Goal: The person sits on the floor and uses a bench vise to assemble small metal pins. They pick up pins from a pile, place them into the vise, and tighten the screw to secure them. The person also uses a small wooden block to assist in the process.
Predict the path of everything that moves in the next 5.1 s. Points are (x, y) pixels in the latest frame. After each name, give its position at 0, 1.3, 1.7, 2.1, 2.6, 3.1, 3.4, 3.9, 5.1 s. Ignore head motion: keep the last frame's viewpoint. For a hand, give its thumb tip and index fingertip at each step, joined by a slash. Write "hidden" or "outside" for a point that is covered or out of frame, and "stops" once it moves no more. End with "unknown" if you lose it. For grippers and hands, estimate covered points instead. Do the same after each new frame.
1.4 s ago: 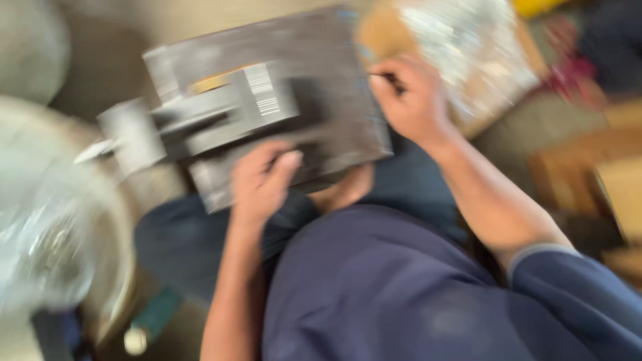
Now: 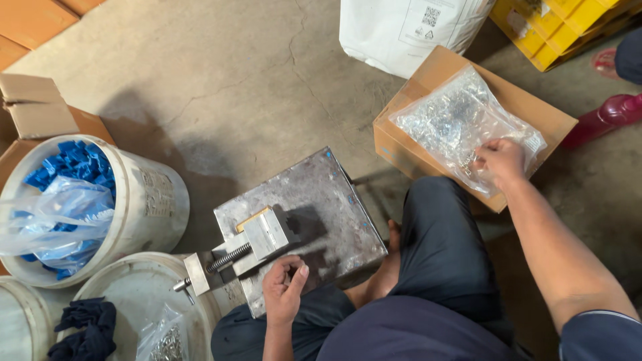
bunch of small metal pins: hidden (516, 152) (427, 189) (330, 228) (325, 238) (323, 231) stops
left hand: (305, 272)/(302, 265) (311, 269)/(307, 264) (308, 274)/(303, 269) (307, 278)/(302, 272) (306, 278)/(303, 273) (307, 276)/(303, 270) (307, 274)/(301, 260) (308, 286)/(306, 281) (313, 268)/(306, 264)
right hand: (477, 148)/(481, 146) (515, 126)/(520, 146) (339, 206)/(350, 216) (324, 215)/(326, 219) (320, 225)/(324, 229) (316, 231)/(324, 242) (313, 247)/(322, 261) (322, 274)/(321, 276) (316, 261)/(319, 257)

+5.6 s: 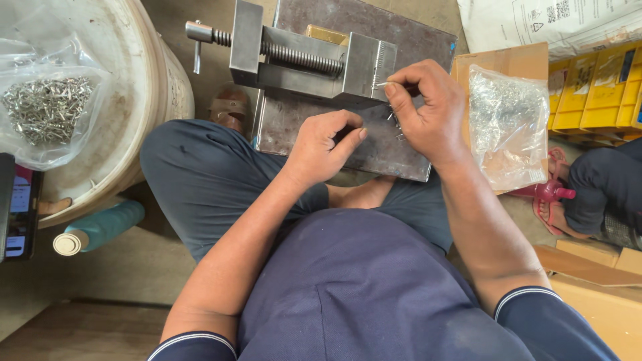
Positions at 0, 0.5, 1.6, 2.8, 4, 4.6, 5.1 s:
steel vise screw handle: (200, 32) (200, 32) (200, 32) (200, 32) (200, 32) (195, 27) (189, 4)
small metal pin: hidden hidden (395, 130) (385, 98) hidden (361, 146) (364, 139)
left hand: (363, 133)/(360, 125) (363, 132)/(359, 127) (359, 129)/(352, 125) (368, 134)/(364, 126) (203, 67)/(192, 56) outside outside
right hand: (387, 83)/(395, 83) (383, 83)/(388, 82) (405, 127)/(408, 120) (395, 100)/(402, 96) (386, 126)/(389, 128) (368, 146)/(370, 144) (370, 140)/(371, 139)

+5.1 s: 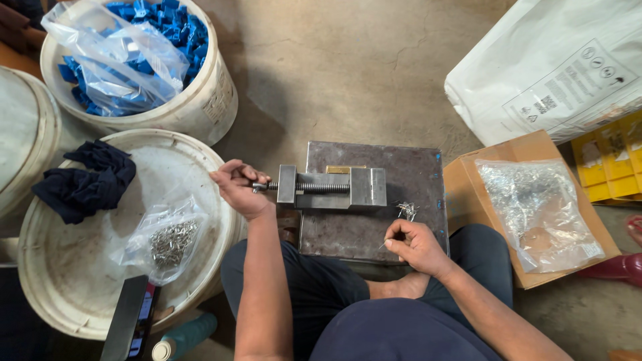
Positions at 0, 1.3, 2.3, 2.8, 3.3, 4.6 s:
small metal pin: (383, 245) (380, 248) (372, 197) (372, 196) (367, 195) hidden
left hand: (213, 179)/(241, 167) (263, 157)/(257, 181) (360, 220)/(355, 219) (360, 220)/(356, 220) (358, 218)/(353, 218) (360, 230)/(354, 219)
right hand: (387, 245)/(388, 244) (384, 246)/(386, 244) (374, 195)/(379, 192) (376, 194)/(380, 191) (380, 197)/(378, 191) (407, 233)/(407, 228)

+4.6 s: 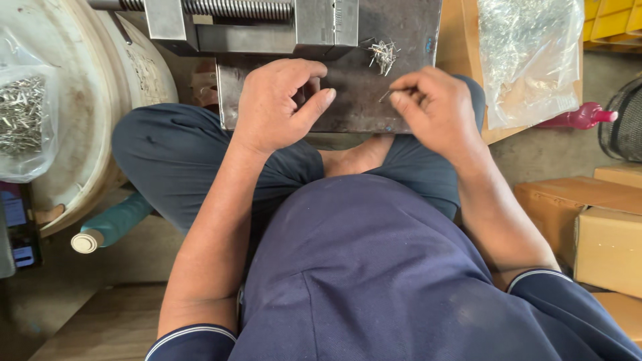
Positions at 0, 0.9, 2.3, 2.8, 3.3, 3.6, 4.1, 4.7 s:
small metal pin: (385, 95) (338, 89) hidden hidden hidden hidden hidden hidden
small metal pin: hidden hidden hidden hidden hidden (343, 96) (341, 93) (349, 36)
left hand: (330, 92)/(321, 74) (334, 98)/(326, 96) (331, 91)/(323, 77) (331, 94)/(322, 78) (330, 94)/(323, 78) (336, 106)/(333, 85) (339, 104)/(330, 93) (337, 100)/(329, 83)
right hand: (395, 95)/(396, 86) (343, 94)/(346, 84) (373, 63)/(373, 49) (377, 68)/(375, 62) (363, 71)/(369, 70) (350, 97)/(352, 95) (351, 88)/(354, 82) (358, 34)/(362, 28)

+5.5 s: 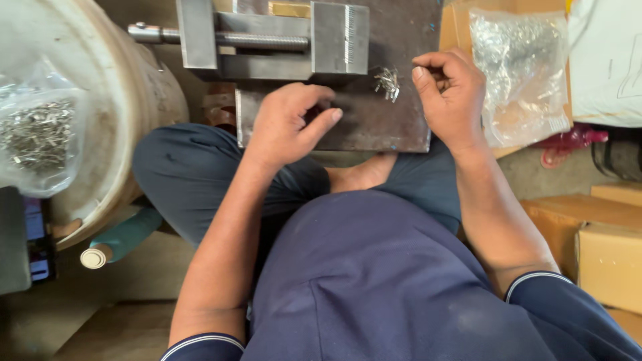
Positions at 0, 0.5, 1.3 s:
right hand: (415, 70)/(418, 61) (391, 89)/(396, 78) (377, 95)/(379, 91)

